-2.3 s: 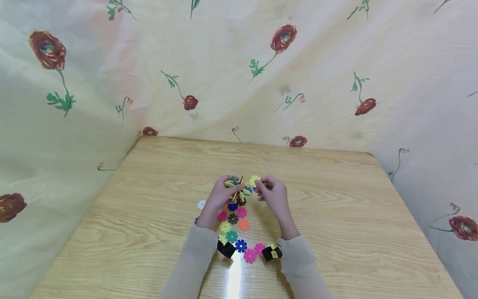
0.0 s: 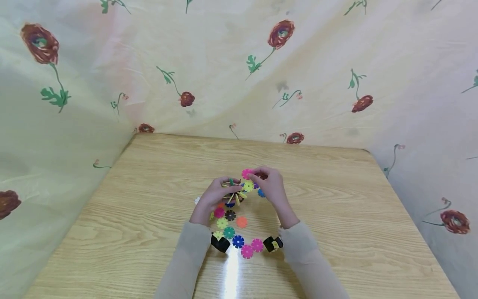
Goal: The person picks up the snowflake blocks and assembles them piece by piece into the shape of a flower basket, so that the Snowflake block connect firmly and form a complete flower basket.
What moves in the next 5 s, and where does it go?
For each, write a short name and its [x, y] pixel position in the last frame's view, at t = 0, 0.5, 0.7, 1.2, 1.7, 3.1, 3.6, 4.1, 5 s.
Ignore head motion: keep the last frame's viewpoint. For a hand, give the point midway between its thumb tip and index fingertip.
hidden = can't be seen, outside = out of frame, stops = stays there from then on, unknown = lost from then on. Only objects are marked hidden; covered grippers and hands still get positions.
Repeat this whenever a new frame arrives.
yellow snowflake block: [249, 185] [249, 191] [250, 194] [249, 197] [251, 202] [246, 191] [250, 193] [250, 195] [242, 201]
pink snowflake block: [247, 174] [245, 180] [245, 183] [247, 186] [247, 189] [242, 180] [248, 181] [251, 184] [249, 193]
light blue snowflake block: [262, 193] hidden hidden hidden hidden [263, 191] [261, 176] [251, 173] [248, 181]
left hand: [249, 184] [250, 188] [250, 192] [249, 191] [251, 197] [246, 184] [248, 187] [250, 187] [245, 189]
right hand: [257, 174] [255, 181] [255, 184] [254, 188] [256, 189] [270, 191] [268, 177] [261, 174] [257, 182]

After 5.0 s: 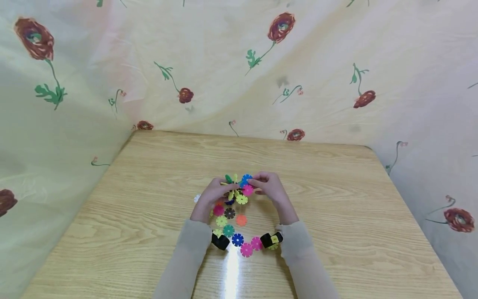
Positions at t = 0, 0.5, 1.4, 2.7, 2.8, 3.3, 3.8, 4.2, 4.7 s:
snowflake block basket assembly with yellow spokes: [235, 189] [234, 188] [235, 186] [235, 184] [235, 182] [236, 178] [231, 180] [233, 180] [235, 182]
yellow snowflake block: [242, 199] [241, 200] [240, 198] [235, 198] [234, 196] [231, 193] [224, 193] stops
pink snowflake block: [249, 191] [247, 190] [247, 189] [245, 192] [244, 192] [241, 191] [233, 192] [234, 194] [235, 196]
light blue snowflake block: [247, 179] [246, 180] [246, 179] [248, 182] [248, 181] [249, 182] [243, 187] [244, 188] [245, 191]
white snowflake block: hidden hidden hidden hidden hidden hidden [271, 195] [264, 189] [252, 181]
left hand: [244, 188] [244, 188] [242, 186] [243, 184] [242, 182] [241, 175] [238, 176] [240, 175] [242, 178]
right hand: [257, 181] [255, 182] [256, 181] [256, 184] [256, 184] [256, 188] [279, 194] [273, 189] [261, 181]

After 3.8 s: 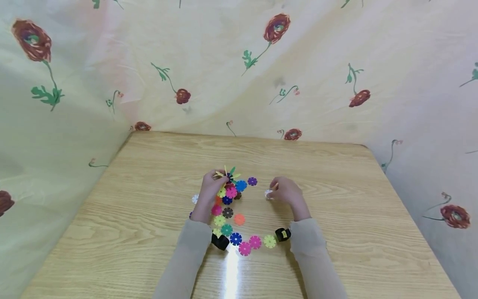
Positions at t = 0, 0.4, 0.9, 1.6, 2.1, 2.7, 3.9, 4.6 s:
snowflake block basket assembly with yellow spokes: [229, 179] [230, 180] [233, 182] [236, 184] [238, 186] [231, 182] [227, 184] [227, 183]
pink snowflake block: [231, 192] [232, 193] [233, 196] [237, 198] [240, 200] [230, 195] [224, 198] [220, 195]
light blue snowflake block: [240, 186] [242, 187] [242, 191] [246, 193] [248, 195] [240, 191] [235, 195] [229, 196]
white snowflake block: [269, 194] [262, 188] [250, 180] [250, 182] [250, 184] [243, 180] [239, 184] [238, 188]
light blue snowflake block: [241, 184] [241, 184] [241, 184] hidden hidden hidden [244, 172] [241, 178]
left hand: [235, 176] [238, 175] [240, 177] [243, 180] [244, 182] [237, 177] stops
right hand: [277, 193] [271, 188] [259, 181] [259, 181] [259, 185] [257, 177] [254, 172] [250, 177]

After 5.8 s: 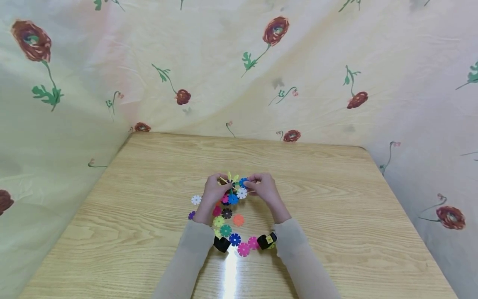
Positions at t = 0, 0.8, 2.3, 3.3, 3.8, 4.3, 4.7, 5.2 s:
yellow snowflake block: hidden hidden [215, 179] [217, 179] [220, 181] [224, 169] [225, 165] [221, 166]
pink snowflake block: [225, 199] [218, 198] [216, 195] hidden hidden [219, 177] [217, 172] [212, 171]
light blue snowflake block: [233, 199] [227, 199] [223, 200] [224, 199] [228, 201] [224, 189] [221, 187] [217, 185]
white snowflake block: [242, 193] [237, 194] [234, 198] [235, 199] [239, 199] [233, 193] [227, 190] [220, 191]
light blue snowflake block: [243, 183] [239, 183] [240, 189] [241, 191] [245, 190] [241, 189] [237, 189] [229, 192]
purple snowflake block: [251, 181] [251, 181] [241, 178] [241, 180] [243, 179] [245, 178] [244, 181] [237, 184]
left hand: [238, 182] [234, 181] [235, 181] [236, 182] [237, 183] [233, 173] [235, 172] [231, 172]
right hand: [252, 182] [263, 180] [250, 177] [251, 181] [251, 180] [253, 180] [250, 183] [243, 190]

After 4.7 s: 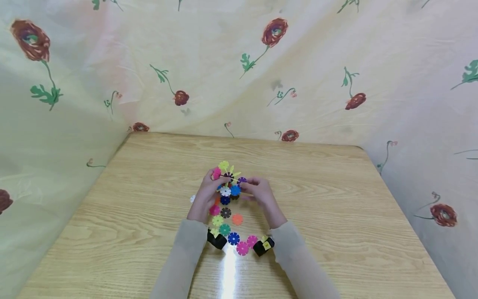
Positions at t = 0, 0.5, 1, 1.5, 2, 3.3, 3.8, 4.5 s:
snowflake block basket assembly with yellow spokes: [229, 179] [224, 180] [221, 180] [223, 182] [224, 182] [217, 182] [218, 182] [221, 186]
pink snowflake block: [216, 173] [211, 172] [208, 172] [210, 174] [212, 175] [205, 173] [206, 173] [212, 175]
light blue snowflake block: [220, 188] [216, 185] [212, 183] [209, 181] stops
white snowflake block: [226, 191] [218, 192] [216, 192] [216, 194] [217, 196] [211, 193] stops
light blue snowflake block: [235, 190] [227, 193] [224, 192] [225, 196] [226, 196] [220, 195] [220, 195] [219, 199]
purple snowflake block: [242, 182] [236, 185] [232, 185] [234, 189] [234, 190] [228, 189] [229, 189] [228, 196]
brown snowflake block: [235, 196] [235, 196] [234, 197] [243, 180] [239, 179] [230, 178] [230, 178] [234, 187]
dark blue snowflake block: [225, 200] [225, 200] [225, 200] [225, 200] [225, 200] [225, 200] [224, 202] [243, 183]
left hand: [233, 173] [229, 173] [227, 173] [227, 175] [229, 176] [223, 176] [223, 176] [227, 179]
right hand: [249, 184] [242, 191] [242, 198] [251, 179] [247, 179] [237, 200] [234, 203] [252, 183]

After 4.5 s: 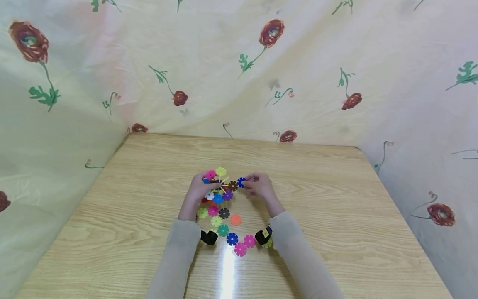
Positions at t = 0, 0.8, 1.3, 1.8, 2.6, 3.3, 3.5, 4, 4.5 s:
snowflake block basket assembly with yellow spokes: [220, 185] [224, 187] [225, 187] [228, 192] [230, 189] [232, 184] [233, 181] [230, 173] [221, 168]
yellow snowflake block: [221, 172] [226, 173] [227, 174] [231, 179] [232, 176] [235, 172] [236, 170] [235, 170] [220, 172]
pink snowflake block: [211, 174] [215, 175] [218, 175] [221, 180] [222, 178] [225, 173] [227, 171] [224, 170] [209, 169]
light blue snowflake block: [206, 180] [210, 181] [212, 181] [216, 185] [217, 187] [219, 181] [221, 178] hidden hidden
white snowflake block: [210, 196] [212, 197] [213, 198] [216, 198] [220, 197] [220, 191] [221, 187] hidden hidden
light blue snowflake block: [218, 199] [219, 200] [220, 201] [222, 206] [229, 201] [228, 196] [228, 192] hidden hidden
purple snowflake block: [227, 195] [229, 197] [230, 198] [232, 204] [238, 198] [237, 195] [238, 190] hidden hidden
brown snowflake block: [233, 186] [236, 190] [236, 191] [239, 197] [243, 190] [244, 187] [245, 184] hidden hidden
dark blue snowflake block: [242, 182] [237, 179] [236, 180] [238, 186] [240, 179] [242, 176] [244, 174] [242, 175] [231, 175]
left hand: [226, 178] [228, 180] [229, 180] [232, 186] [230, 172] [231, 175] [231, 174] [227, 166] [218, 161]
right hand: [251, 182] [246, 178] [244, 180] [247, 187] [249, 180] [252, 177] [252, 176] [249, 176] [238, 178]

